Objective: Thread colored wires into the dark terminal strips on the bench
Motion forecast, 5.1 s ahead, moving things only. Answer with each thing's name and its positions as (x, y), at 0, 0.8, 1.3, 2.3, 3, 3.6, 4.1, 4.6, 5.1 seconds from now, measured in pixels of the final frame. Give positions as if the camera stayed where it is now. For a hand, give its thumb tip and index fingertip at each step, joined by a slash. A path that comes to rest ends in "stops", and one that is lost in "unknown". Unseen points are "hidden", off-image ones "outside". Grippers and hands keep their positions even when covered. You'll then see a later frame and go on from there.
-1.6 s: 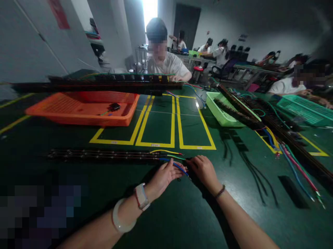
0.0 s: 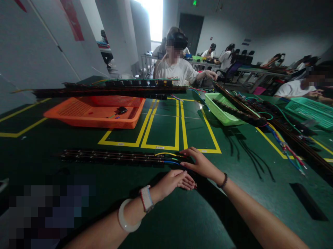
yellow wire with red terminal: (168, 153) (167, 155) (164, 160) (173, 166) (170, 165) (172, 167) (164, 162) (164, 161) (171, 164)
green wire with ring terminal: (175, 156) (175, 156) (177, 159) (181, 164) (180, 161) (181, 163) (177, 161) (177, 162) (181, 163)
blue wire with pin terminal: (173, 163) (173, 163) (175, 163) (178, 162) stops
left hand: (189, 171)/(194, 182) (186, 168)/(192, 172) (174, 159)/(178, 160) (174, 158)/(184, 158) (174, 159)/(183, 163) (176, 158)/(185, 161) (175, 158)/(181, 161) (175, 159)/(182, 157) (175, 158)/(182, 160)
right hand: (183, 164)/(181, 154) (175, 164)/(179, 167) (177, 165)/(175, 165) (183, 166)/(182, 175) (180, 167)/(186, 171) (181, 168)/(183, 174) (185, 164)/(182, 164) (187, 164)/(182, 160) (192, 173)/(185, 172)

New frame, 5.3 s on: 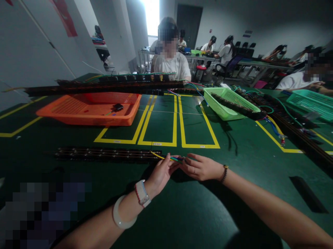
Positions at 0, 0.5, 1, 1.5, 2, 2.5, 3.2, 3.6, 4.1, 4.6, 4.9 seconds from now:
yellow wire with red terminal: (166, 160) (168, 161) (168, 162) (169, 153) (165, 148) (165, 147) (168, 148) stops
green wire with ring terminal: (176, 159) (177, 160) (177, 160) (180, 165) (180, 163) (179, 163) (180, 162) (180, 159) (180, 155) (180, 152) (180, 156)
right hand: (188, 171)/(181, 167) (193, 171)/(183, 172) (187, 171)/(180, 168) (184, 154)/(181, 151) (181, 141)/(177, 140) (178, 144)/(179, 146) (189, 175)/(194, 175) (193, 168)/(194, 171) (196, 163)/(195, 165) (194, 156)/(196, 158) (190, 159)/(195, 162)

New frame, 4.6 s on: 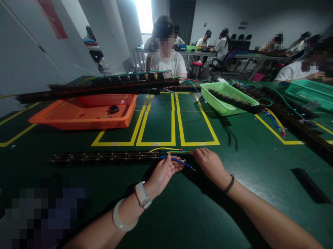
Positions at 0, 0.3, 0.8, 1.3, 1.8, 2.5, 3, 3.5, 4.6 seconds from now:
yellow wire with red terminal: (166, 148) (166, 148) (166, 148) (166, 148) (166, 148) (163, 148) (159, 153) (158, 156) (165, 160)
green wire with ring terminal: (178, 151) (178, 155) (176, 156) (176, 156) (176, 156) hidden hidden hidden (177, 161)
blue wire with pin terminal: (177, 160) (178, 161) (176, 161) (173, 159) (167, 157) (167, 157) hidden hidden (174, 158)
left hand: (171, 153)/(179, 158) (172, 154)/(180, 159) (175, 157)/(181, 161) (182, 162)/(187, 177) (183, 163)/(188, 179) (181, 161)/(187, 173) (168, 153)/(173, 153) (169, 155)/(171, 156) (170, 155)/(176, 153)
right hand: (193, 154)/(195, 156) (190, 157)/(194, 160) (187, 178)/(185, 166) (189, 165)/(185, 162) (180, 155)/(175, 149) (170, 157)/(174, 159) (172, 156)/(173, 157) (172, 162)/(171, 161) (174, 155)/(179, 153)

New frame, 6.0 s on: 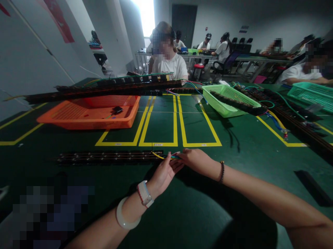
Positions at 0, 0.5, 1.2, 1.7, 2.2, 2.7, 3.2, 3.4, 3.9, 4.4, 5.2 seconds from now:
yellow wire with red terminal: (162, 158) (162, 158) (168, 161) (168, 161) (169, 163) (171, 165) (171, 166) (170, 166) (168, 164) (169, 160) (168, 148)
green wire with ring terminal: (175, 156) (176, 158) (177, 160) (177, 160) (178, 162) (180, 163) (181, 164) (181, 164) (177, 159) (179, 161) (182, 163)
right hand: (182, 159)/(176, 156) (183, 163)/(175, 155) (193, 171)/(184, 170) (191, 176)/(185, 175) (194, 178)/(187, 177) (187, 179)/(188, 170) (184, 184)/(183, 184) (180, 196)/(179, 196) (183, 171)/(182, 168) (186, 161)/(188, 162) (181, 148)/(181, 144)

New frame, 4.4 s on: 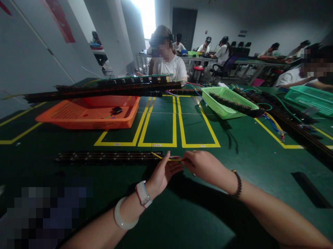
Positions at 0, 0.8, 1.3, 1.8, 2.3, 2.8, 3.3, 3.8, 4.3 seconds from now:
yellow wire with red terminal: (168, 160) (166, 148) stops
green wire with ring terminal: (178, 161) (180, 163) (179, 160) (176, 152) (176, 152) (179, 153) stops
blue wire with pin terminal: (178, 160) (181, 163) (177, 160) (178, 160) (178, 164) (175, 159) (174, 156) (171, 156) (169, 157)
left hand: (170, 154)/(177, 157) (175, 156)/(179, 159) (175, 157)/(179, 159) (175, 156)/(178, 158) (173, 155)/(178, 160) (174, 156)/(177, 160) (178, 161)/(182, 163) stops
right hand: (185, 161)/(186, 162) (180, 149)/(180, 145) (185, 171)/(187, 167) (191, 153)/(190, 155) (185, 154)/(188, 154) (182, 178)/(179, 165) (192, 158)/(190, 160) (188, 160)/(190, 163) (175, 154)/(171, 148)

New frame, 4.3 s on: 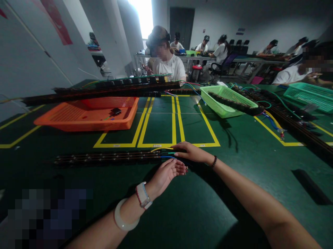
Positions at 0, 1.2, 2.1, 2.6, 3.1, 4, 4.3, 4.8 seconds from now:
yellow wire with red terminal: (165, 147) (161, 153) (167, 161) (168, 162) (160, 158) (166, 159) (167, 159) (167, 162)
green wire with ring terminal: (172, 153) hidden (176, 160) (176, 158) (173, 156) (176, 158) stops
left hand: (177, 161)/(182, 164) (170, 154)/(177, 157) (170, 154)/(178, 154) (169, 154)/(177, 150) (170, 155)/(177, 156) stops
right hand: (175, 155)/(170, 149) (175, 158)/(176, 159) (177, 157)/(183, 158) (177, 163)/(178, 169) unknown

